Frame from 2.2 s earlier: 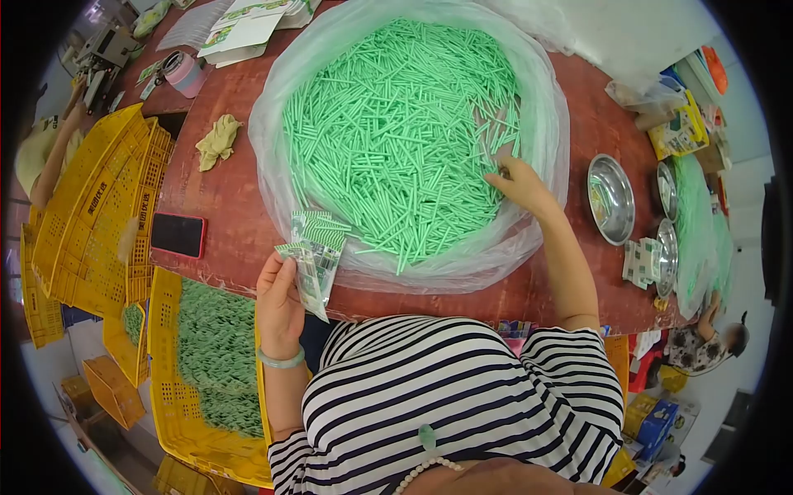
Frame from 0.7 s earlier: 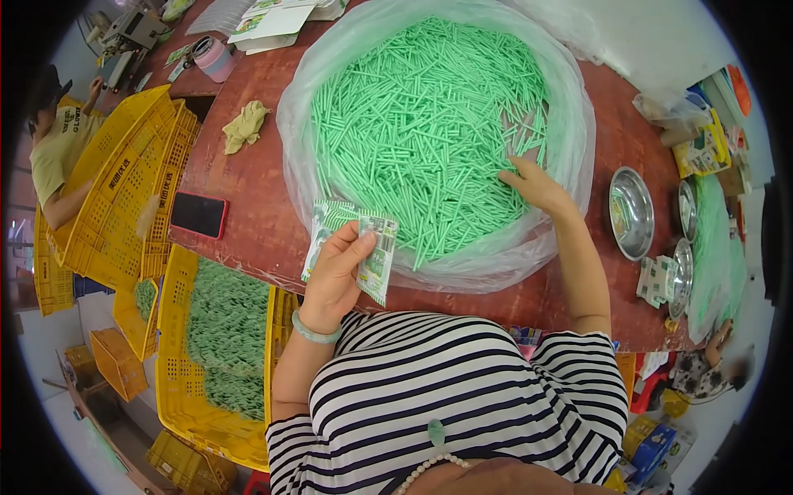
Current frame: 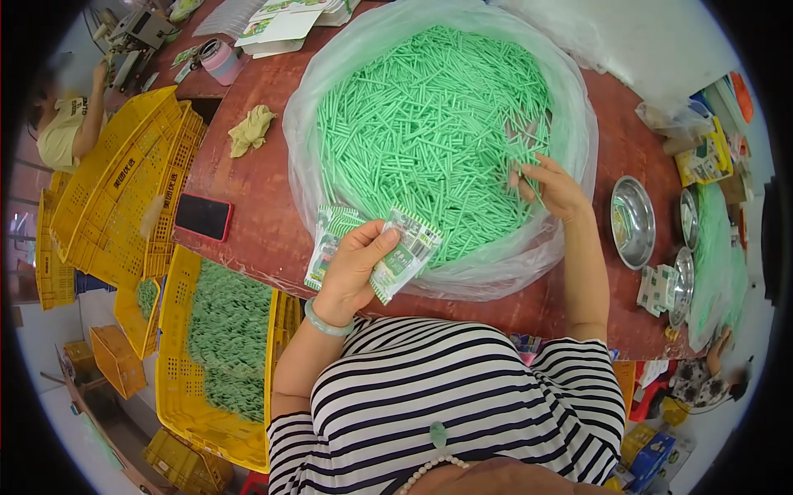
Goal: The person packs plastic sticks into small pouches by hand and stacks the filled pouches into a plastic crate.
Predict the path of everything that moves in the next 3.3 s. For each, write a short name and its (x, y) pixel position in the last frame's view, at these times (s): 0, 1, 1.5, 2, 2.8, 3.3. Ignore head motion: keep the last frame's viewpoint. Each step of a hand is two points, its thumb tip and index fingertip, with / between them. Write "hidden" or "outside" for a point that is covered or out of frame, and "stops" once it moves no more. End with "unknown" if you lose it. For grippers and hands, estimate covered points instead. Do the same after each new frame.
small green and clear printed pouch: (404, 256) (442, 217) (435, 215) (437, 208) (439, 182) (446, 149)
small bunch of green plastic sticks: (529, 181) (502, 145) (466, 161) (456, 163) (447, 155) (447, 151)
left hand: (396, 231)/(404, 227) (432, 200)/(430, 206) (424, 194)/(424, 197) (422, 196)/(424, 196) (431, 159)/(436, 152) (439, 143)/(436, 118)
right hand: (522, 167)/(514, 171) (506, 100)/(494, 120) (480, 107)/(452, 133) (469, 115)/(433, 136) (443, 159)/(426, 103) (467, 129)/(458, 102)

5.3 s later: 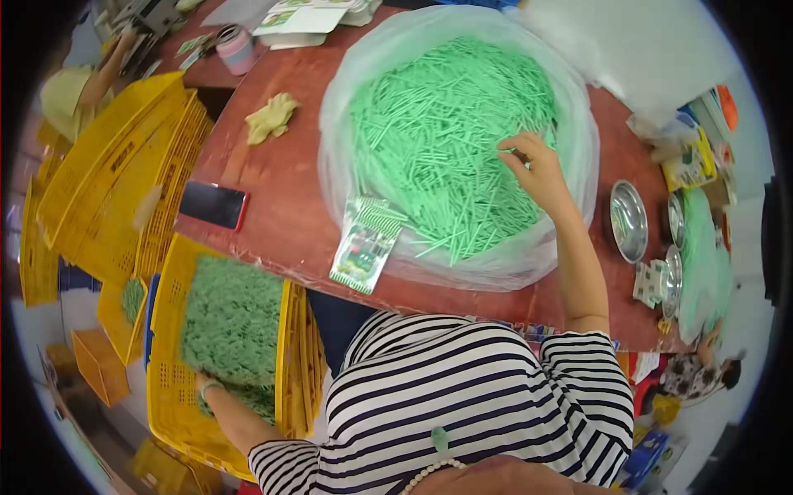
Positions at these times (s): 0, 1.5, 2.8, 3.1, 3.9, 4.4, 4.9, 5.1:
small green and clear printed pouch: (363, 254) (359, 246) (437, 244) (432, 234) (443, 235) (450, 231) (445, 234) (440, 233)
small bunch of green plastic sticks: hidden hidden hidden hidden (532, 130) (488, 158) (483, 144) (473, 164)
left hand: (192, 370)/(194, 361) (344, 242)/(336, 234) (416, 221)/(417, 223) (414, 216)/(420, 207) (429, 223)/(428, 225) (435, 219)/(432, 219) (433, 218)/(427, 217) (428, 219)/(423, 218)
right hand: (506, 156)/(506, 148) (519, 96)/(523, 89) (538, 127)/(549, 128) (538, 135)/(544, 132) (529, 112)/(524, 113) (484, 126)/(450, 130) (459, 134)/(433, 128) (459, 134)/(428, 136)

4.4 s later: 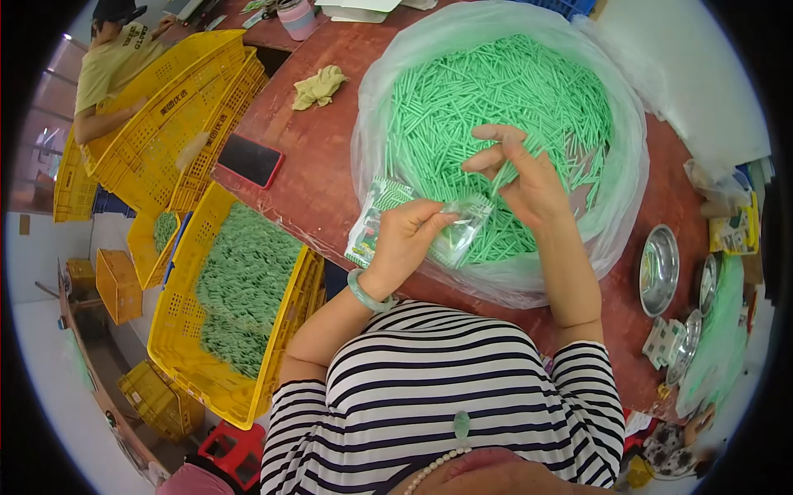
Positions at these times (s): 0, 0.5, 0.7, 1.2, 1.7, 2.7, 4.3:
small green and clear printed pouch: (458, 231) (453, 233) (450, 231) (458, 230) (460, 214) (447, 191) hidden
small bunch of green plastic sticks: (512, 167) (509, 150) (494, 170) (478, 177) (478, 182) (447, 193) hidden
left hand: (449, 216)/(447, 216) (446, 215)/(442, 212) (442, 215)/(438, 213) (451, 216)/(433, 225) (454, 211)/(448, 210) (437, 189)/(444, 189) (195, 299)/(193, 296)
right hand: (512, 132)/(479, 130) (484, 136)/(462, 124) (483, 135)/(455, 132) (466, 148)/(432, 143) (464, 165)/(427, 162) (469, 182)/(460, 135) (617, 135)/(610, 146)

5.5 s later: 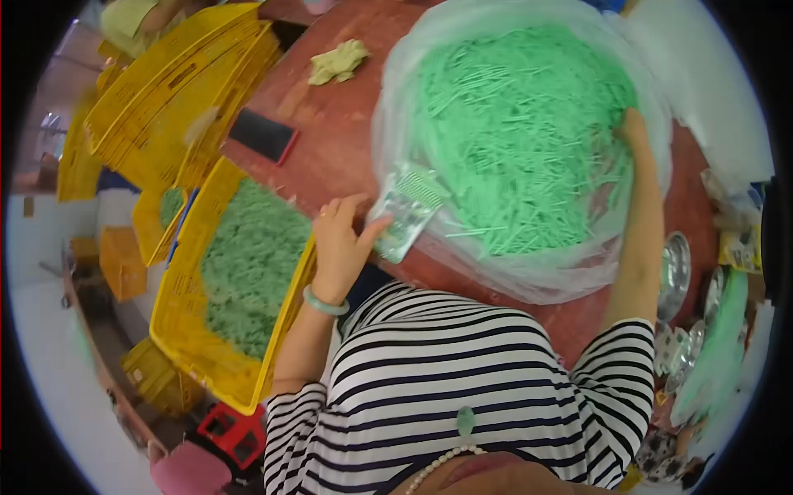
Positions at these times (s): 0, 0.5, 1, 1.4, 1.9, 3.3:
small green and clear printed pouch: (401, 220) (401, 220) (364, 201) (360, 209) (375, 197) (564, 213)
left hand: (381, 221)/(364, 202) (374, 205)/(374, 196) (339, 208)/(343, 204) (334, 213)/(342, 210) (344, 200)/(351, 198) (566, 186)/(557, 191)
right hand: (612, 128)/(621, 114) (613, 134)/(622, 127) (617, 127)/(621, 124) (618, 127)/(620, 127) (623, 134)/(623, 144) (517, 175)/(501, 175)

